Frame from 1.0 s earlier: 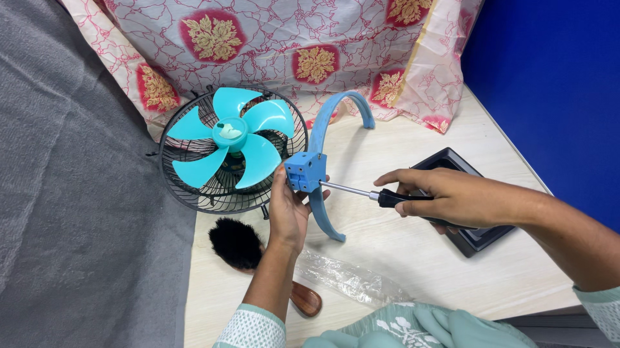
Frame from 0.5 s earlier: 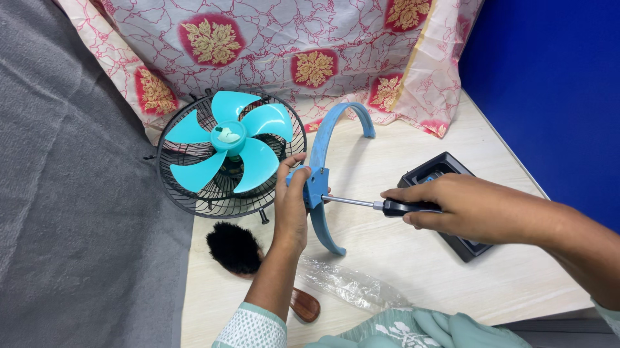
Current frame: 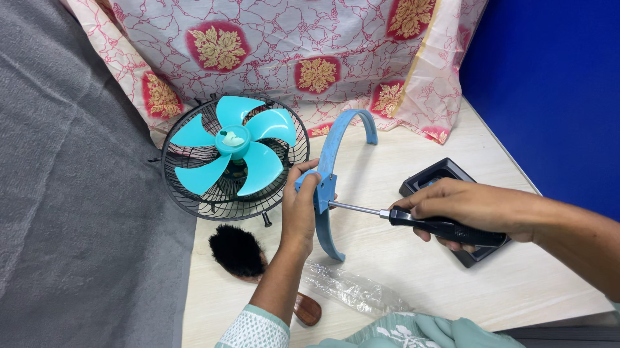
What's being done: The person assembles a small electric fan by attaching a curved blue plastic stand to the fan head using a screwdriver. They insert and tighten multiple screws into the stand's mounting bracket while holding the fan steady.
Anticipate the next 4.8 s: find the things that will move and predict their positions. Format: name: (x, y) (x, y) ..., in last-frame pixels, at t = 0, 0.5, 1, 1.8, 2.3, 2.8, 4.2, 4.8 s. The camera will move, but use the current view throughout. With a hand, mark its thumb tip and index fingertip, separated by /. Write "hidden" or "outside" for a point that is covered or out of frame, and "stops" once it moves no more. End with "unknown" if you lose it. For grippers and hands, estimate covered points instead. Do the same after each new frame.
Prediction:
black-handled screwdriver: (415, 219) (414, 216) (418, 225) (423, 217) (419, 217) (414, 222) (407, 209) (410, 206)
left hand: (316, 174)/(320, 163) (313, 175)/(325, 169) (325, 178)/(334, 167) (325, 178)/(336, 168) (323, 179)/(335, 171) (325, 180)/(336, 172) (313, 176)/(326, 170) (307, 173)/(320, 167)
right hand: (405, 209)/(389, 211) (414, 202)/(403, 229) (414, 227)/(424, 243) (430, 213)/(417, 209) (421, 224)/(411, 210) (425, 238)/(405, 206) (413, 226)/(403, 201) (415, 193)/(405, 207)

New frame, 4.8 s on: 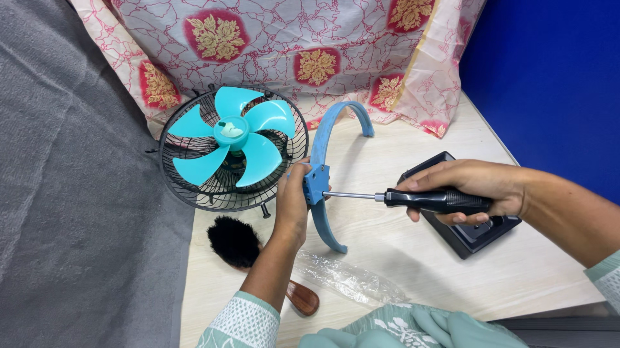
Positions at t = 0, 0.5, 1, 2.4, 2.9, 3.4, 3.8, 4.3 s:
right hand: (411, 185)/(401, 200) (402, 215)/(383, 187) (417, 205)/(400, 199) (420, 191)/(413, 214) (406, 217)/(392, 190) (421, 196)/(408, 198) (415, 195)/(400, 206) (417, 220)/(397, 194)

